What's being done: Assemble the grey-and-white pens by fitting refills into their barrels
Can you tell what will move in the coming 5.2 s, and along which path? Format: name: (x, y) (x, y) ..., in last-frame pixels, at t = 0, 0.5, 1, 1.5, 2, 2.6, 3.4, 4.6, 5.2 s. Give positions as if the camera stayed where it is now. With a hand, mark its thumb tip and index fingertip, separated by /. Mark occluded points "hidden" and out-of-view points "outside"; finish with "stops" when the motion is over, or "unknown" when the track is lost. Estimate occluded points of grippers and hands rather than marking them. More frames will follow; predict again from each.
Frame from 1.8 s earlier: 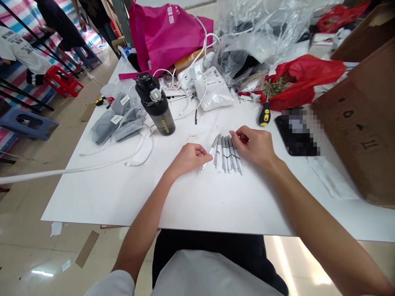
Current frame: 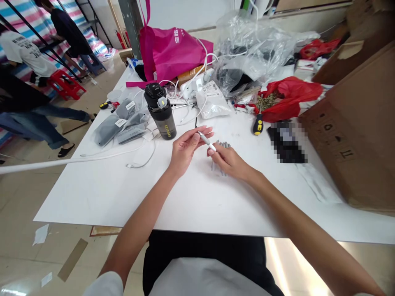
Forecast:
grey-and-white pen: (210, 146) (196, 147) (201, 147) (203, 146) (202, 147) (202, 146) (194, 141) (198, 143) (202, 148)
left hand: (201, 133)/(207, 128) (191, 140)/(190, 141) (194, 140)/(194, 142) (199, 145)/(198, 137) (196, 141)/(195, 141) (194, 139)/(186, 147) (183, 133)/(181, 139) (191, 137)/(188, 140) (205, 150)/(200, 147)
right hand: (209, 150)/(213, 158) (197, 152)/(206, 162) (201, 154)/(209, 161) (202, 154)/(207, 159) (203, 153)/(203, 152) (207, 152)/(207, 150) (207, 149)/(202, 146) (207, 149)/(206, 149) (204, 154)/(208, 153)

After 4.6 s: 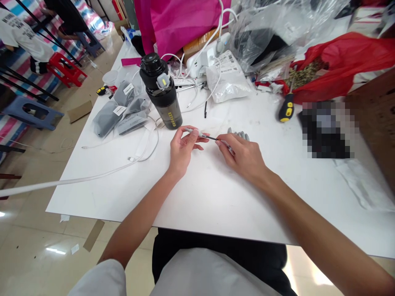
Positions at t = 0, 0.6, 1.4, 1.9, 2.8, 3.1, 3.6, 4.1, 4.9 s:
grey-and-white pen: (209, 137) (213, 144) (212, 144) (212, 142) (211, 144) (213, 144) (212, 142) (217, 134) (264, 138)
left hand: (199, 129)/(195, 132) (217, 145)/(210, 140) (215, 142)/(211, 141) (215, 141)/(211, 141) (213, 140)/(209, 141) (214, 142)/(210, 141) (210, 140)/(208, 140) (206, 135)/(207, 133) (204, 132)/(205, 138)
right hand: (219, 143)/(217, 142) (215, 149)/(219, 147) (215, 148)/(216, 145) (217, 147)/(215, 147) (217, 146)/(217, 151) (218, 140)/(221, 156) (214, 143)/(216, 148) (228, 130)/(223, 133) (282, 111)/(277, 134)

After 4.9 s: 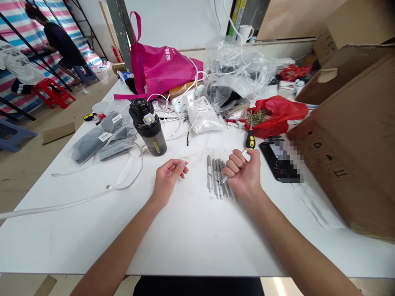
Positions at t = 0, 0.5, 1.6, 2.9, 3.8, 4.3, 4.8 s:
grey-and-white pen: (235, 167) (234, 168) (197, 179) (195, 172) (192, 170) (193, 167) (190, 164)
left hand: (185, 161)/(187, 166) (186, 162)/(188, 167) (182, 160)/(191, 162) (190, 166)/(190, 161) (190, 166)/(184, 169) (184, 159)/(179, 164) (178, 156)/(174, 162)
right hand: (244, 146)/(245, 163) (244, 146)/(245, 164) (195, 171)/(189, 184) (194, 171)/(193, 182) (193, 171)/(193, 179) (197, 169)/(192, 170) (203, 169)/(192, 165)

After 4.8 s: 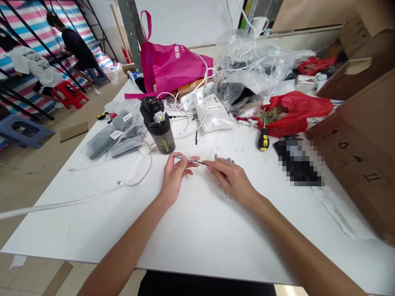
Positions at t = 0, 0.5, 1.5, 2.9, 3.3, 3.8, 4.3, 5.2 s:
grey-and-white pen: (200, 163) (198, 163) (203, 167) (204, 169) (203, 168) (204, 169) (204, 168) (245, 167)
left hand: (188, 154)/(184, 160) (187, 154)/(182, 159) (200, 163)/(194, 162) (204, 168)/(201, 166) (203, 168)/(201, 166) (202, 167)/(200, 166) (200, 165)/(199, 164) (184, 154)/(192, 162)
right hand: (213, 168)/(201, 164) (214, 168)/(201, 162) (206, 173)/(208, 170) (206, 173)/(207, 170) (208, 172)/(207, 174) (205, 171)/(208, 174) (207, 168)/(209, 173) (258, 137)/(250, 158)

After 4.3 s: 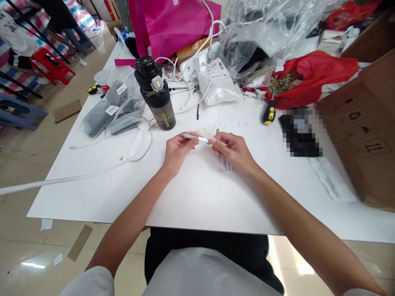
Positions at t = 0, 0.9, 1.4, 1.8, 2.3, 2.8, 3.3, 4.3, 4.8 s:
grey-and-white pen: (206, 140) (249, 137) (252, 139) (253, 140) (236, 140) (203, 155) (184, 148) (191, 161) (191, 161)
grey-and-white pen: (218, 132) (218, 132) (218, 132) (218, 132) (218, 132) (218, 132) (218, 132) (208, 141) (198, 148)
left hand: (201, 138)/(200, 137) (185, 126)/(193, 136) (188, 128)/(195, 140) (189, 128)/(195, 141) (217, 154)/(214, 139) (205, 141)/(210, 147) (191, 141)/(187, 130) (201, 136)/(205, 131) (199, 137)/(190, 140)
right hand: (209, 140)/(210, 147) (266, 104)/(253, 130) (271, 112)/(261, 135) (275, 110)/(261, 135) (250, 133)/(235, 144) (195, 166)/(183, 153) (213, 142)/(223, 143) (207, 145)/(210, 146) (201, 148)/(201, 160)

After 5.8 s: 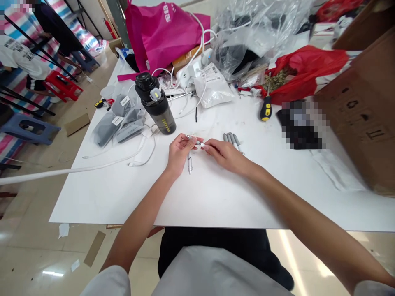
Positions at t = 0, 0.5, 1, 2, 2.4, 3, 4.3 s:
grey-and-white pen: (201, 145) (203, 143) (198, 140) (197, 138) (205, 145) stops
left hand: (198, 137)/(194, 142) (196, 136)/(190, 142) (181, 129)/(178, 135) (176, 126)/(178, 133) (203, 140)/(200, 140) (202, 140)/(201, 138) (195, 138)/(195, 134)
right hand: (205, 146)/(208, 153) (205, 147)/(211, 148) (208, 145)/(205, 144) (210, 142)/(208, 143) (205, 148)/(210, 146) (206, 146)/(207, 146) (205, 145)/(211, 149)

